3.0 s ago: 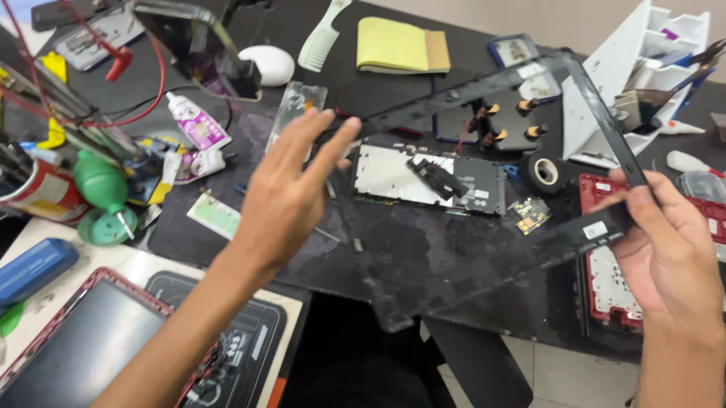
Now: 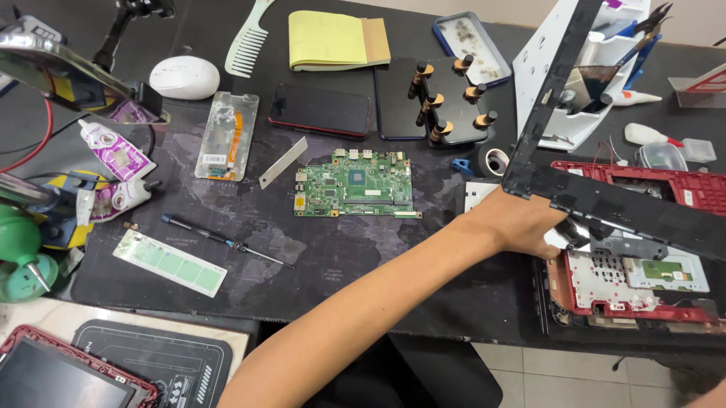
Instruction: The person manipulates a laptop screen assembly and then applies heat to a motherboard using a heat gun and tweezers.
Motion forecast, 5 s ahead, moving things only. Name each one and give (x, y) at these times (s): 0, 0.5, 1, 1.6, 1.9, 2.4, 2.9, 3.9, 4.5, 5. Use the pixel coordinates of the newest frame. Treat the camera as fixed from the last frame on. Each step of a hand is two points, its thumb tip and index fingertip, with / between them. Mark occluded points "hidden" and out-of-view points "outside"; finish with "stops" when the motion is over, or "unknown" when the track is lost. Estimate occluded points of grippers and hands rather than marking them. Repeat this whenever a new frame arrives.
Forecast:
black Acer screen bezel: hidden (674, 115) (613, 116) (221, 314) outside outside outside outside outside outside
laptop keyboard with silver backing: (550, 215) (586, 222) (552, 229) (552, 229) hidden hidden hidden hidden hidden hidden
left hand: (552, 259)/(576, 215) (596, 254)/(630, 178) (487, 305)/(496, 235) outside/(325, 345) outside outside outside outside outside outside

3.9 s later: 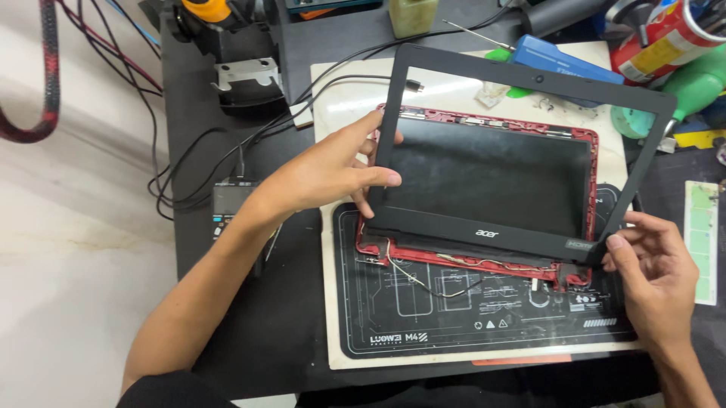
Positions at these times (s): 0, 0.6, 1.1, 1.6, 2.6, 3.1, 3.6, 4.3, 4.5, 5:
black Acer screen bezel: (513, 156) (497, 169) (497, 179) (502, 184) (524, 144) stops
laptop screen in red lid: (482, 193) (482, 193) (482, 193) (482, 193) (476, 188) (474, 187) (479, 186) (473, 180) stops
left hand: (398, 178)/(400, 112) (379, 195)/(377, 148) (377, 201)/(369, 127) (379, 200)/(372, 140) (438, 292)/(459, 256) (435, 290)/(455, 260) (451, 288)/(473, 258) (461, 282)/(492, 247) stops
right hand: (612, 240)/(622, 221) (612, 244)/(623, 226) (614, 247)/(626, 226) (615, 251)/(619, 220) (511, 309)/(498, 273) (524, 285)/(523, 260) (537, 296)/(524, 261) (543, 269)/(547, 248) (546, 279)/(536, 248) (558, 287)/(539, 245)

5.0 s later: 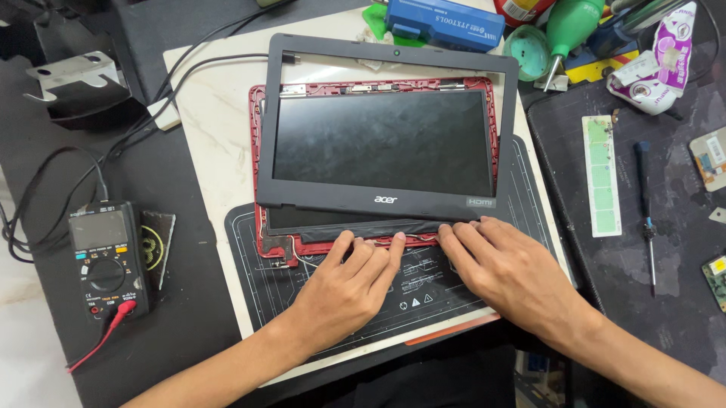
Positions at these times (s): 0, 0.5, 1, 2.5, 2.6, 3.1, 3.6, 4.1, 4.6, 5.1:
black Acer screen bezel: (389, 128) (389, 128) (389, 128) (389, 128) (389, 128) (389, 128) (389, 128) (365, 137) stops
left hand: (377, 272)/(398, 234) (378, 276)/(397, 237) (378, 276)/(402, 238) (376, 272)/(401, 235) (374, 273)/(401, 235) (365, 273)/(377, 241) (313, 227)/(322, 203) (247, 185)/(237, 143) (250, 207)/(237, 157) (254, 214)/(246, 174)
right hand: (471, 262)/(448, 223) (459, 269)/(431, 240) (444, 253)/(437, 230) (438, 252)/(446, 242) (438, 250)/(445, 239) (442, 262)/(416, 236) (465, 235)/(446, 210) (488, 190)/(501, 154) (492, 193)/(494, 152) (479, 194)/(488, 146)

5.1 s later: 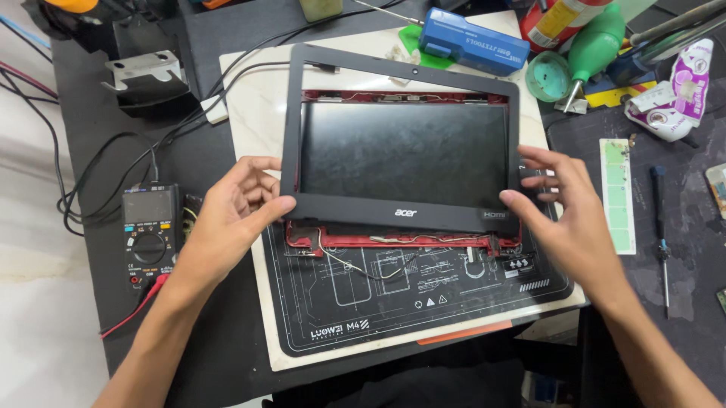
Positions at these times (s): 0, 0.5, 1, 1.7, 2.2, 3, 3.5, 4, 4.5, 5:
black Acer screen bezel: (403, 138) (413, 138) (413, 138) (413, 138) (415, 133) (407, 116) stops
laptop screen in red lid: (404, 169) (403, 170) (404, 168) (394, 163) (402, 161) (394, 158) (401, 164) (398, 162) (399, 159) (398, 155)
left hand: (294, 204)/(289, 167) (322, 225)/(329, 191) (368, 270)/(387, 240) (367, 260)/(392, 229) (410, 227)/(440, 194) (415, 230)/(434, 199) (397, 264)/(419, 227) (402, 258)/(435, 231) (417, 248)/(447, 228) (420, 253)/(452, 226)
right hand: (504, 200)/(514, 155) (446, 280)/(411, 246) (442, 274)/(420, 239) (538, 222)/(539, 204) (508, 262)/(505, 240) (520, 235)/(525, 220) (479, 243)/(474, 223) (488, 257)/(483, 228) (500, 250)/(502, 226) (504, 231)/(503, 214)

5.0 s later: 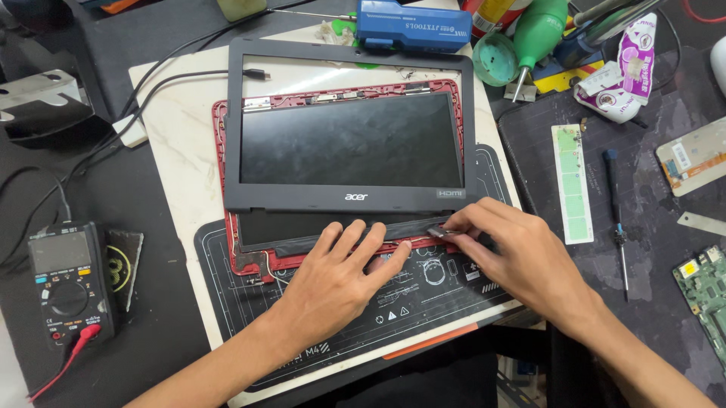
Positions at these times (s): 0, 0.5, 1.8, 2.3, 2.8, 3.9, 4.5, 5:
black Acer screen bezel: (352, 126) (352, 126) (352, 126) (352, 126) (352, 126) (352, 126) (359, 135) (362, 141)
left hand: (373, 271)/(402, 241) (373, 273)/(388, 244) (413, 264)/(434, 234) (412, 262)/(438, 231) (412, 261)/(438, 233) (410, 297)/(433, 250) (440, 329)/(421, 265) (220, 205)/(190, 161)
right hand: (454, 242)/(452, 224) (456, 243)/(453, 228) (467, 243)/(466, 228) (464, 245)/(467, 236) (456, 257)/(460, 241) (470, 275)/(465, 249) (470, 178)/(491, 141) (485, 176)/(485, 148)

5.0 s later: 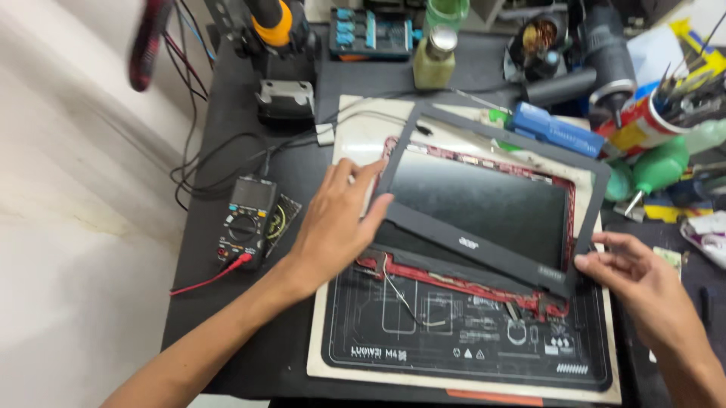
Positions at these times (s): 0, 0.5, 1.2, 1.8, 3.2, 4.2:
black Acer screen bezel: (490, 197) (490, 200) (491, 203) (499, 200) (489, 215) (479, 225)
left hand: (390, 201)/(383, 166) (386, 286)/(388, 255) (371, 293)/(380, 265) (373, 292)/(390, 275) (357, 255)/(366, 231) (359, 262)/(370, 248)
right hand: (586, 263)/(589, 241) (585, 268)/(592, 241) (590, 272)/(603, 244) (597, 269)/(611, 244) (592, 282)/(598, 259) (584, 290)/(586, 262)

